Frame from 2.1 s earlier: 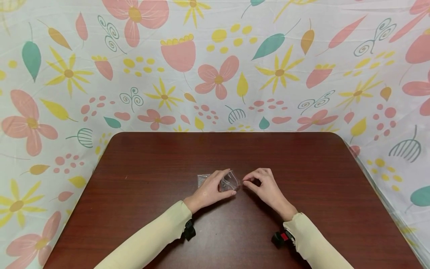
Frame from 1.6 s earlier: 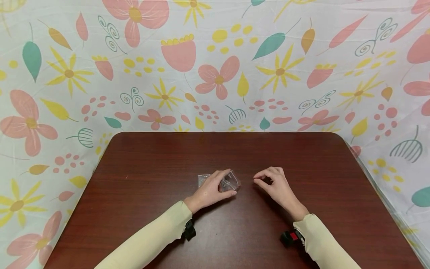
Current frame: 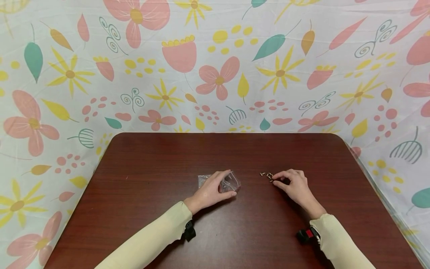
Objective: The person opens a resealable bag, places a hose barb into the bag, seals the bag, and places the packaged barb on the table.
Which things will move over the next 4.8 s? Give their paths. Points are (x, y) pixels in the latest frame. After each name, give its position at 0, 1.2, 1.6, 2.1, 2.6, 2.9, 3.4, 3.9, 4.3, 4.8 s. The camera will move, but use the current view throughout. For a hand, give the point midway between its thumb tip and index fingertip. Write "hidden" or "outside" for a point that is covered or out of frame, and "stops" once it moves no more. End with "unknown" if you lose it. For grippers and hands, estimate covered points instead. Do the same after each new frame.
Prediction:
small metal hose barb: (271, 181) (270, 181) (269, 181) (267, 182) (261, 183) (256, 182) (247, 183) (240, 182) (238, 182) hidden
right hand: (280, 181) (279, 181) (278, 182) (276, 183) (270, 184) (265, 184) (255, 183) (248, 183) stops

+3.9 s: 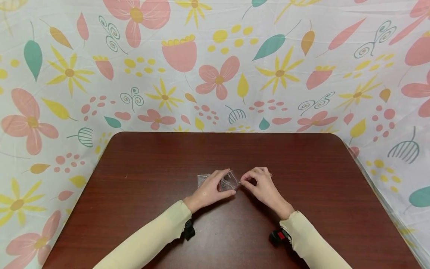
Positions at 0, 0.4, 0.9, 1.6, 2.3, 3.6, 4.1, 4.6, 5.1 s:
right hand: (248, 183) (245, 182) (247, 182) (259, 183) (271, 181) (280, 175) stops

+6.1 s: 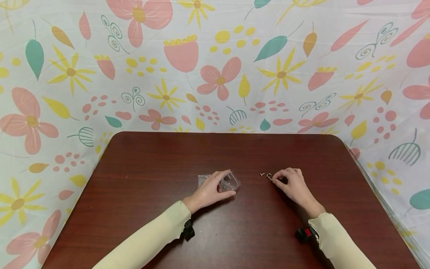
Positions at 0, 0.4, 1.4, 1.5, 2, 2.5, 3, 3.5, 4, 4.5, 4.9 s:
small metal hose barb: (271, 179) (268, 180) (252, 181) (250, 182) (243, 184) (239, 183) hidden hidden hidden hidden hidden
right hand: (280, 181) (277, 182) (261, 183) (259, 183) (251, 184) (248, 184) (248, 185) (253, 186) (265, 185) (273, 183) (276, 179)

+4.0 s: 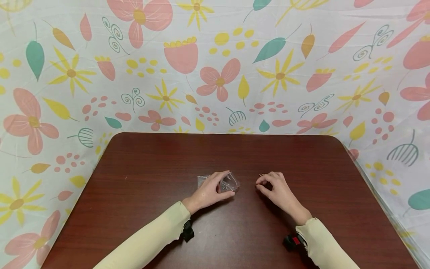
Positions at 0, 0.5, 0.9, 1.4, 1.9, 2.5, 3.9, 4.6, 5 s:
small metal hose barb: hidden hidden hidden (269, 177) (268, 178) (268, 178) (265, 182) (260, 183) (256, 183)
right hand: (264, 186) (272, 183) (275, 180) (277, 179) (276, 180) (276, 179) (275, 183) (270, 185) (266, 185)

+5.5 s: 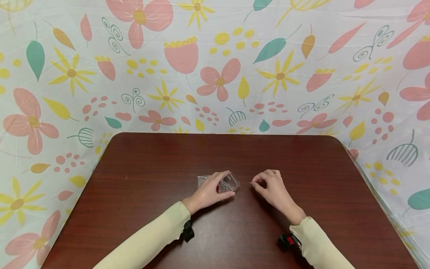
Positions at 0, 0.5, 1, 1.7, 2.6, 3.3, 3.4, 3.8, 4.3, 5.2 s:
small metal hose barb: (251, 182) (244, 182) (239, 184) hidden hidden hidden hidden hidden hidden hidden
right hand: (260, 184) (253, 184) (247, 185) (247, 184) (255, 184) (265, 181) (266, 180) (270, 179) (274, 177) (277, 176)

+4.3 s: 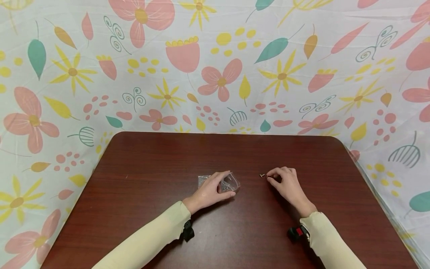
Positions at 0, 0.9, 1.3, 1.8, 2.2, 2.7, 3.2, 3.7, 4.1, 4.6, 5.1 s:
small metal hose barb: (270, 176) (270, 176) (268, 175) (268, 175) (268, 175) (267, 176) (262, 178) (256, 180) (252, 181) (246, 182) (240, 183)
right hand: (275, 177) (278, 176) (277, 176) (278, 175) (278, 175) (276, 176) (271, 179) (265, 180) (261, 181) (254, 183) (249, 183)

